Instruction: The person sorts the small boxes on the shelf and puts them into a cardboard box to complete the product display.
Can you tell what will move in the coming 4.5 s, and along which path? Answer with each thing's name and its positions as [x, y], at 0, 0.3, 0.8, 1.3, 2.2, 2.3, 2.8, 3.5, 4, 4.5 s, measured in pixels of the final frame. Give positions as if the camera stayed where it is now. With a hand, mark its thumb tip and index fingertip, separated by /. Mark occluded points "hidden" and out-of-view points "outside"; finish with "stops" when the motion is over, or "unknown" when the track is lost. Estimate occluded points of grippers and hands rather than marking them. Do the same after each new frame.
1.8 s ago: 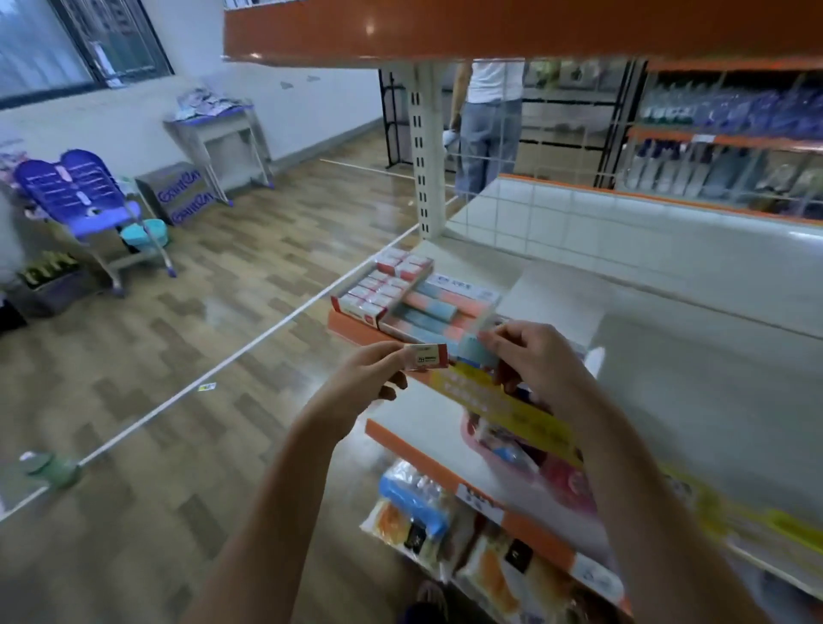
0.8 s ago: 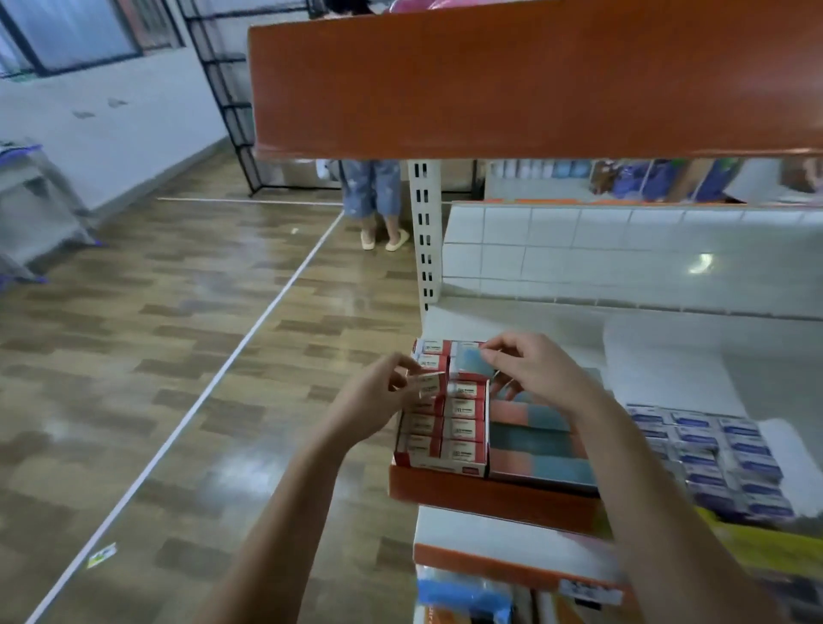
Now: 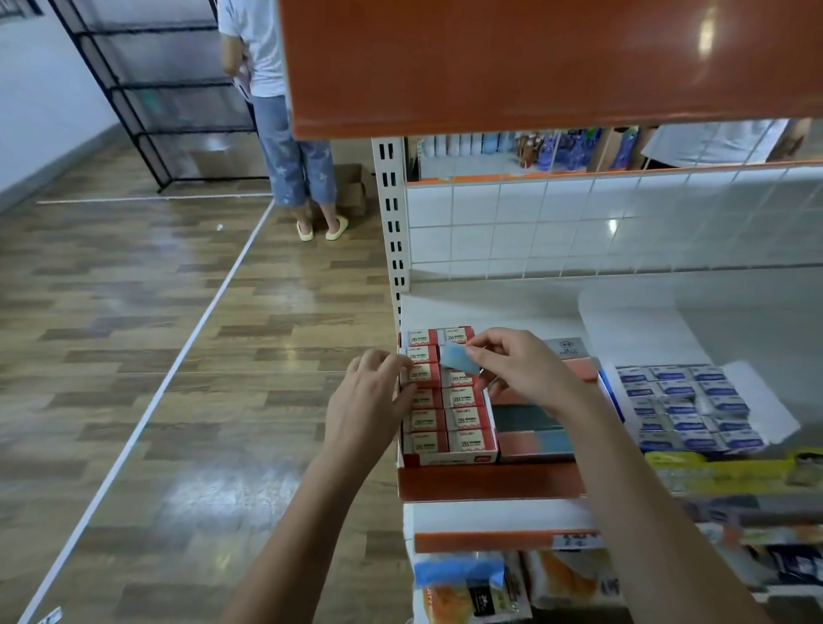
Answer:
blue eraser: [459, 359] [493, 348] [580, 360] [590, 387] [587, 391] [587, 391] hidden hidden hidden hidden
left hand: [418, 376]/[411, 356] [429, 376]/[421, 356] [544, 448]/[540, 427] [535, 439]/[532, 433] [541, 428]/[532, 423] [560, 398]/[550, 394] outside outside outside outside
right hand: [465, 348]/[459, 347] [498, 337]/[489, 340] [579, 348]/[574, 350] [584, 372]/[578, 373] [583, 364]/[574, 361] [586, 355]/[576, 347] outside outside outside outside

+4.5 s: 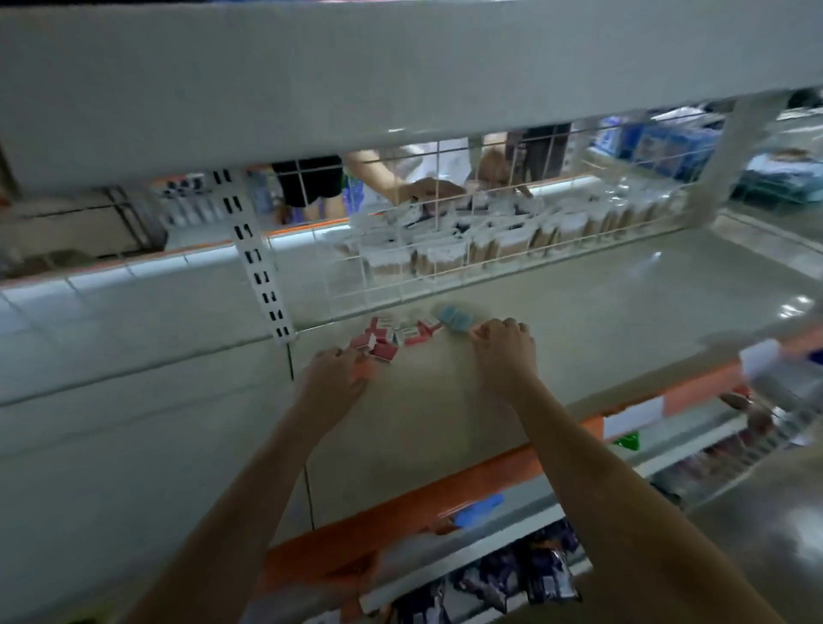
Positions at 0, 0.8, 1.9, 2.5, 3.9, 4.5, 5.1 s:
orange eraser: [364, 368] [110, 526] outside outside hidden hidden hidden
orange eraser: [477, 332] [172, 497] outside outside hidden hidden hidden
left hand: [365, 371]/[361, 360] [113, 548]/[107, 510] outside outside outside outside [326, 406]/[331, 379]
right hand: [481, 328]/[490, 328] [168, 488]/[166, 510] outside outside outside outside [396, 443]/[412, 413]

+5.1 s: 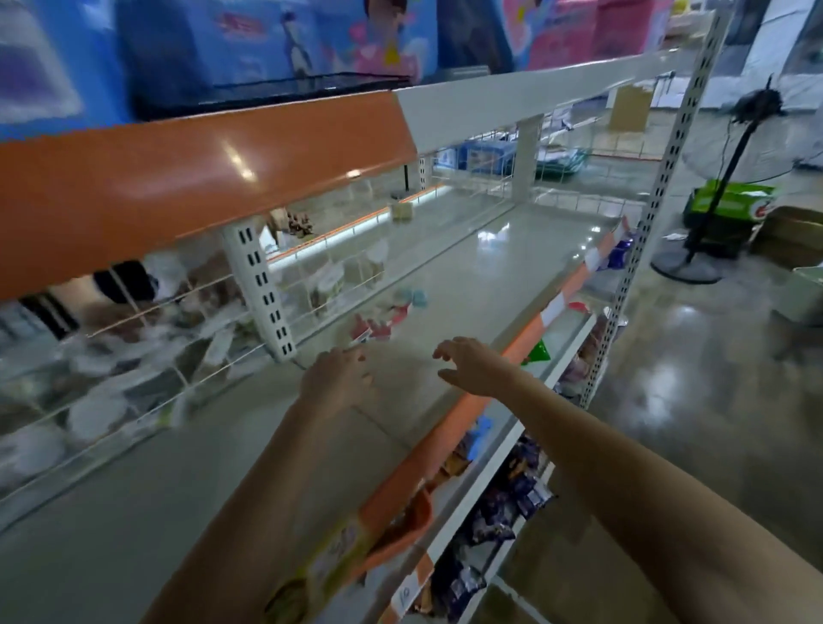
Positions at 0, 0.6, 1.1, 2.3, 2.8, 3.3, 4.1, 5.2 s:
red and white boxed eraser: [359, 335] [356, 329] [372, 339] outside hidden hidden hidden hidden
blue eraser: [419, 299] [424, 293] [430, 296] outside hidden hidden hidden outside
left hand: [371, 373]/[360, 357] [361, 338]/[356, 334] [371, 342]/[364, 338] outside unknown
right hand: [438, 369]/[435, 350] [422, 302]/[423, 289] [428, 308]/[419, 291] outside unknown

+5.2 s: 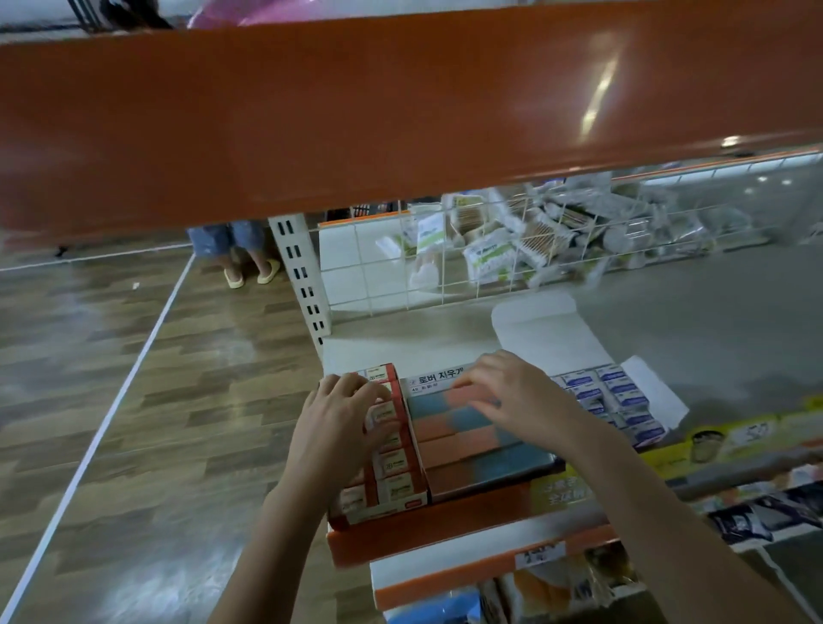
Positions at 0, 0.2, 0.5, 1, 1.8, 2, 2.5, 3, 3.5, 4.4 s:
red and white boxed eraser: hidden hidden hidden hidden outside outside outside [822, 341] [636, 427] [351, 446]
red and white boxed eraser: hidden hidden hidden hidden outside outside outside outside [693, 393] [401, 422]
left hand: [399, 417]/[392, 389] [467, 372]/[461, 350] [705, 350]/[679, 329] outside outside outside outside [780, 343]/outside [600, 428]/[630, 452] [330, 436]/[340, 444]
right hand: [463, 392]/[447, 375] [516, 365]/[498, 345] [733, 366]/[719, 333] outside outside outside outside outside [695, 415]/[685, 390] [397, 434]/[378, 409]

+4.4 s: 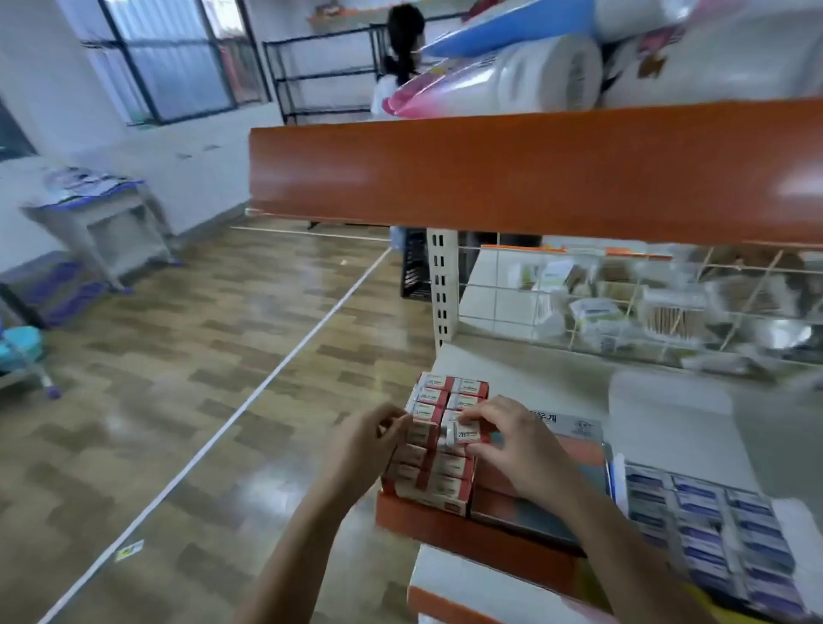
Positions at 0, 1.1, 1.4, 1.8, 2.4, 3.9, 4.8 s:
red and white boxed eraser: outside outside outside outside outside outside [715, 618]
red and white boxed eraser: outside outside outside outside outside outside [762, 554]
left hand: [408, 417]/[412, 427] [499, 433]/[505, 416] outside outside outside outside [679, 587]/[707, 608]
right hand: [459, 442]/[452, 412] [520, 440]/[520, 408] outside outside outside outside [784, 578]/[781, 543]

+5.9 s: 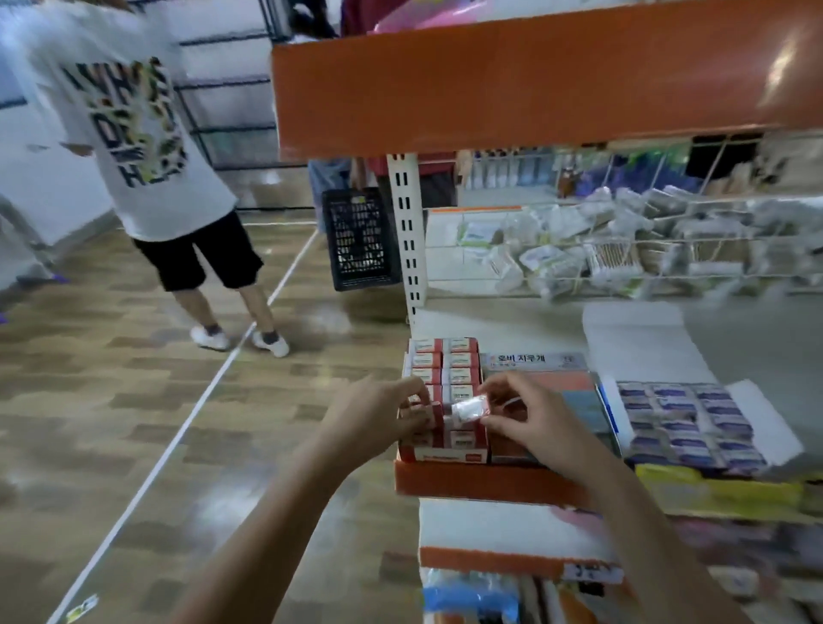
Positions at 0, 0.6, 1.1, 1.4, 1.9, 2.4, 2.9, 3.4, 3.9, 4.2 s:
left hand: [431, 410]/[426, 396] [426, 416]/[424, 398] [517, 382]/[516, 358] [787, 386]/[769, 353] outside outside outside outside outside outside
right hand: [476, 418]/[474, 392] [467, 422]/[469, 406] [531, 387]/[528, 363] [806, 390]/[804, 361] outside outside outside outside outside outside

